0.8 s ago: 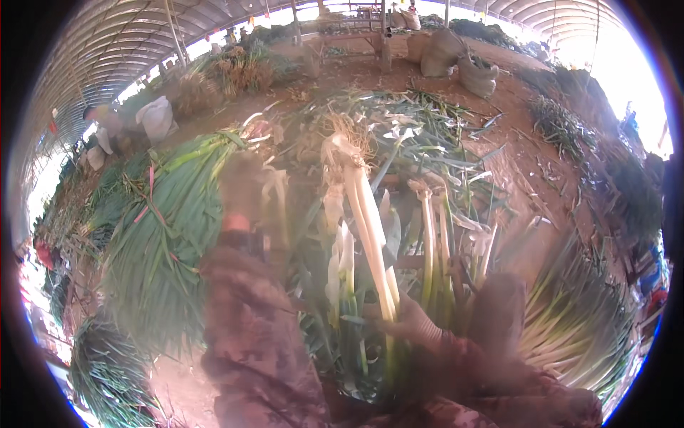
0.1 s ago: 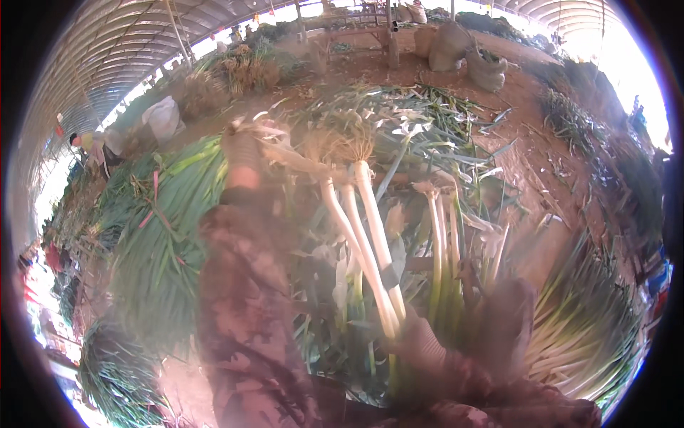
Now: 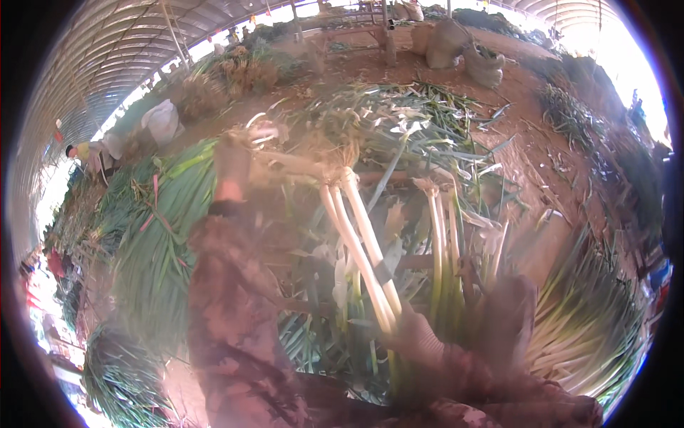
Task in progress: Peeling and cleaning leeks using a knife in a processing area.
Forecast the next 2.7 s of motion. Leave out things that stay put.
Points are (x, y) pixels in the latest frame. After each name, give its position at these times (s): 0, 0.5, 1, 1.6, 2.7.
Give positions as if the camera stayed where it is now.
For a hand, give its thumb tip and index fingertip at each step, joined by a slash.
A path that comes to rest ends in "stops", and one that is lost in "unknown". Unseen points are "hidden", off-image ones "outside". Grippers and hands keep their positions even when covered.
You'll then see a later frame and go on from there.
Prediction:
bunch of leeks with white stalks and roots: (374, 267) (356, 279) (371, 280) (375, 277) (365, 265)
left hand: (260, 159)/(259, 152) (317, 219)/(317, 205) (247, 172)/(242, 164) (348, 260)/(345, 241) (381, 260)/(378, 248)
right hand: (373, 340)/(390, 312) (369, 349)/(377, 319) (378, 347)/(388, 320) (372, 333)/(390, 304) (387, 325)/(395, 292)

